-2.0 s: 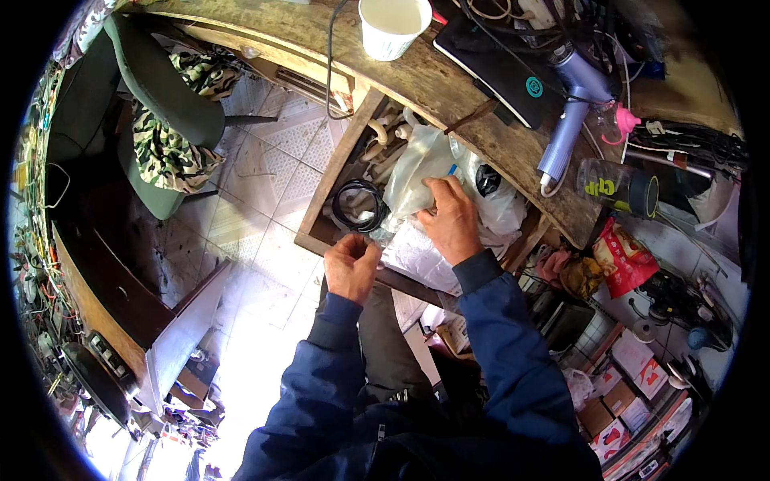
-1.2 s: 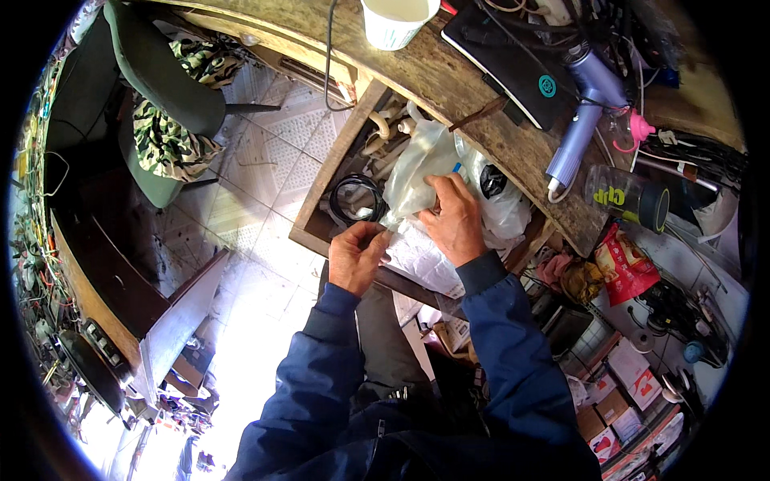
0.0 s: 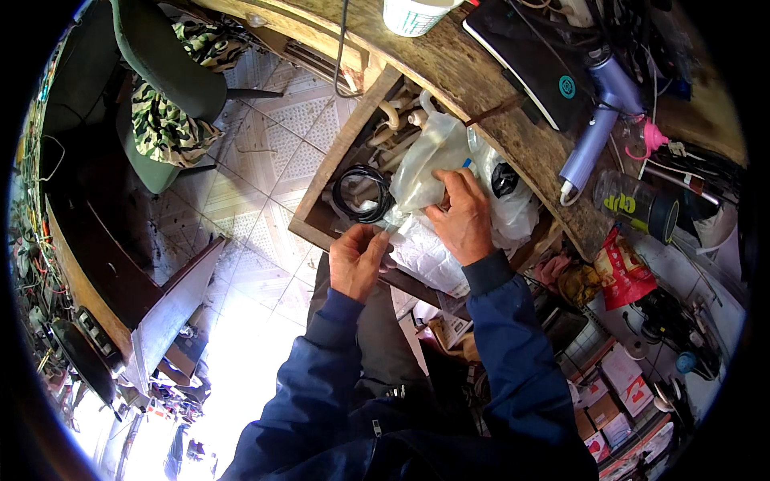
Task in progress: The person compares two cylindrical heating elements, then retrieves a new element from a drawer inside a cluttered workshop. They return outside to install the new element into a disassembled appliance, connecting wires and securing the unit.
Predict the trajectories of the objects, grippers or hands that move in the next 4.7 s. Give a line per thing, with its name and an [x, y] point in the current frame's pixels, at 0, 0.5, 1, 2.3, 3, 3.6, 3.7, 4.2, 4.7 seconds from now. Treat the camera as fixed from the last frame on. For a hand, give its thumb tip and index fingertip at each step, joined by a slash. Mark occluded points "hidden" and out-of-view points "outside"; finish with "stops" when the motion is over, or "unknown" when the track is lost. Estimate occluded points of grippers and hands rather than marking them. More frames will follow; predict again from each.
clear plastic bag of zip ties: [431, 160] [431, 161] [431, 162] [223, 360] [197, 321] [243, 333] [262, 368] [239, 459] [256, 466]
white zip tie: [392, 228] [390, 208] [343, 245] hidden hidden hidden hidden hidden hidden
left hand: [386, 234]/[386, 236] [397, 213]/[394, 218] [313, 256]/[322, 271] [213, 382]/[220, 366] [190, 344]/[196, 320] [250, 348]/[267, 339] [266, 376]/[285, 369] [242, 462]/[245, 456] [256, 469]/[255, 462]
right hand: [434, 202]/[437, 174] [433, 202]/[437, 173] [434, 203]/[437, 173] [269, 408]/[251, 399] [383, 291]/[396, 274] [465, 205]/[463, 171] [471, 173]/[463, 146] [205, 328]/[198, 309] [205, 366]/[200, 353]

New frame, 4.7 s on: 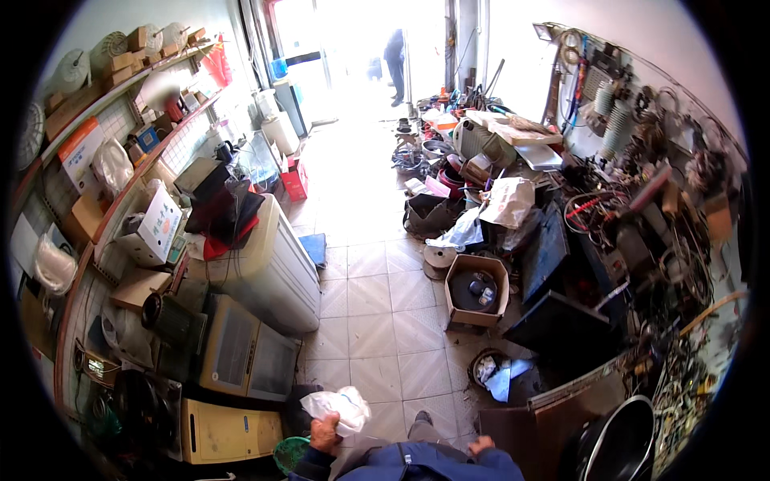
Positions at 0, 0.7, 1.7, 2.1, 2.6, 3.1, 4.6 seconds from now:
clear plastic bag of zip ties: [338, 408] [332, 189] [348, 95] [353, 83] [352, 74] [352, 63] [358, 49]
left hand: [337, 414]/[342, 409] [329, 188]/[332, 190] [347, 94]/[348, 96] [352, 82]/[352, 84] [352, 72]/[352, 75] [352, 62]/[353, 63] [355, 47]/[355, 49]
right hand: [463, 446]/[472, 445] [441, 298]/[449, 303] [405, 146]/[408, 148] [397, 126]/[400, 129] [387, 81]/[388, 83] [385, 93]/[387, 95] [362, 49]/[362, 52]

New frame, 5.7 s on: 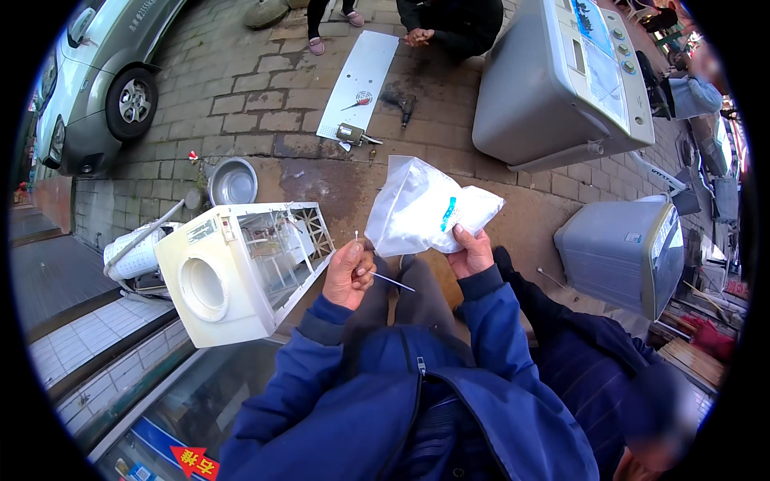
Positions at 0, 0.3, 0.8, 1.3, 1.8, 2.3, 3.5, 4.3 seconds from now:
clear plastic bag of zip ties: [427, 209] [396, 208] [393, 196] [377, 196] stops
white zip tie: [378, 274] [365, 257] [349, 251] [346, 182] [332, 144] [373, 125] [384, 117] [365, 138]
left hand: [357, 244]/[369, 246] [364, 235]/[367, 243] [334, 241]/[344, 244] [342, 175]/[350, 183] [328, 134]/[336, 138] [357, 142]/[362, 146] [340, 138]/[341, 132] [351, 151]/[349, 139]
right hand: [456, 228]/[454, 209] [425, 212]/[421, 201] [407, 193]/[406, 186] [381, 192]/[381, 192] [348, 136]/[347, 134] [375, 128]/[374, 127] [384, 121]/[381, 122] [364, 127]/[363, 131]

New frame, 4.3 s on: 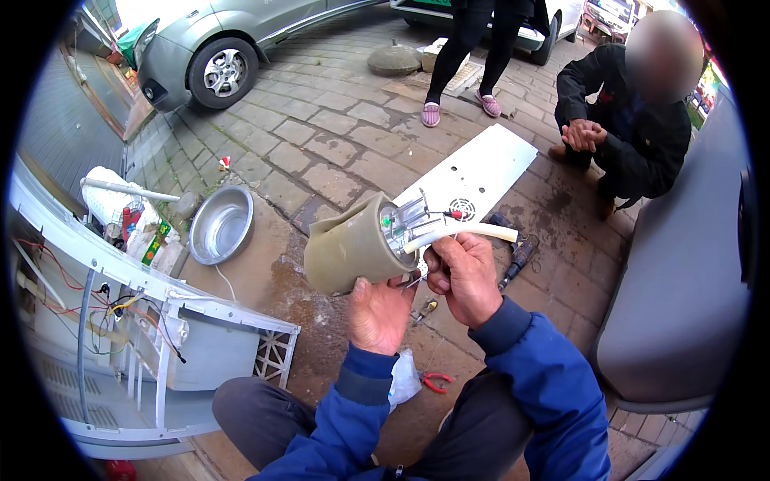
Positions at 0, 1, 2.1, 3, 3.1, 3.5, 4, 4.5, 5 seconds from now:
white zip tie: [425, 265] [453, 266] [450, 268] [450, 283] [451, 283] [453, 267] [452, 267] [464, 270] [460, 263]
cylindrical heating tank with white hose: [359, 247] [386, 319] [381, 309] [381, 325] [382, 325] [382, 325] [391, 336] [393, 341] [408, 346]
left hand: [371, 280]/[389, 249] [408, 330]/[378, 283] [410, 324]/[371, 280] [409, 336]/[382, 293] [409, 336]/[382, 293] [409, 334]/[381, 292] [394, 328]/[398, 301] [368, 322]/[398, 295] [385, 315]/[403, 292]
right hand: [438, 235]/[429, 244] [416, 276]/[421, 283] [408, 277]/[416, 285] [424, 251]/[422, 262] [420, 255]/[420, 266] [410, 271]/[414, 280] [446, 258]/[428, 255] [471, 232]/[442, 254] [468, 243]/[454, 259]

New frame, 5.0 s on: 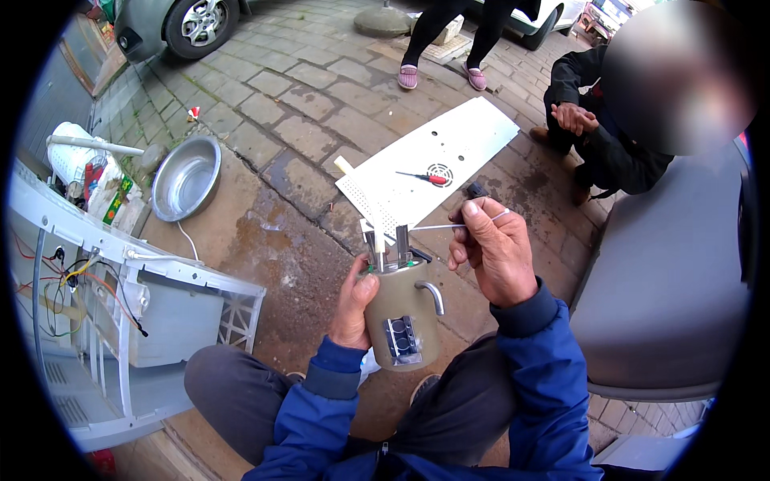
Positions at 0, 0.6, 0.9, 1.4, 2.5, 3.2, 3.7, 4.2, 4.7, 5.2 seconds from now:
white zip tie: [460, 225] [429, 232] [418, 235] [413, 240] [406, 252] stops
cylindrical heating tank with white hose: [398, 315] [402, 303] [389, 301] [393, 312] [393, 308] [396, 317] [405, 314] [397, 319] [399, 320] [406, 324]
left hand: [372, 279]/[386, 255] [377, 270]/[362, 241] [382, 274]/[351, 242] [399, 286]/[356, 230] [408, 295]/[369, 236] [404, 290]/[377, 238] [397, 285]/[373, 236] [395, 285]/[374, 240] [403, 282]/[381, 236] [408, 286]/[384, 238]
right hand: [472, 204]/[451, 220] [432, 232]/[420, 225] [423, 239]/[414, 231] [419, 242]/[416, 235] [416, 254]/[416, 270] [417, 266]/[420, 258] [419, 265]/[410, 251] [422, 265]/[412, 252] [426, 246]/[421, 248] [431, 246]/[431, 260]

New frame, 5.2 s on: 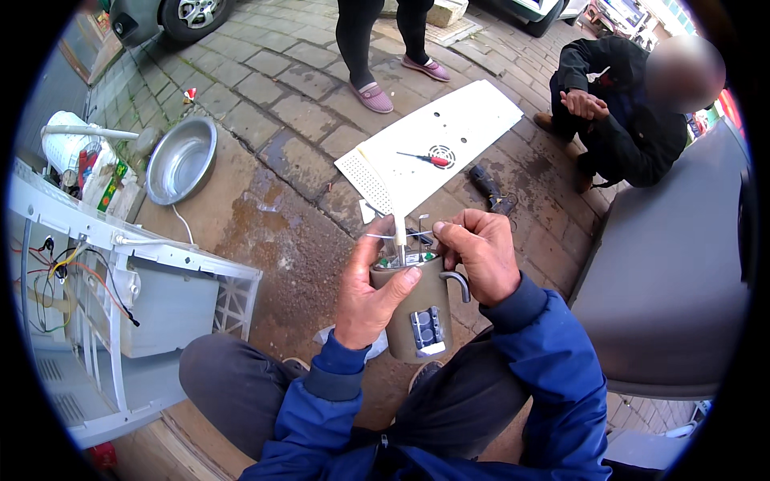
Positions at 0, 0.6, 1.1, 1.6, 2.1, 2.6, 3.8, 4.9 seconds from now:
white zip tie: [409, 234] [401, 243] [405, 245] [405, 246] [400, 253] [403, 249] [430, 294] [413, 296]
cylindrical heating tank with white hose: [413, 309] [413, 311] [414, 310] [406, 311] [404, 311] [406, 304] [401, 367] [418, 369]
left hand: [416, 269]/[390, 218] [384, 253]/[376, 216] [379, 251]/[384, 245] [374, 250]/[380, 240] [381, 251]/[382, 237] [389, 255]/[389, 239] [406, 306]/[394, 299] [389, 302]/[389, 296]
right hand: [440, 227]/[439, 242] [432, 235]/[431, 251] [439, 234]/[438, 248] [428, 245]/[433, 251] [411, 263]/[411, 252] [417, 255]/[419, 242] [437, 297]/[445, 292] [449, 314]/[449, 303]

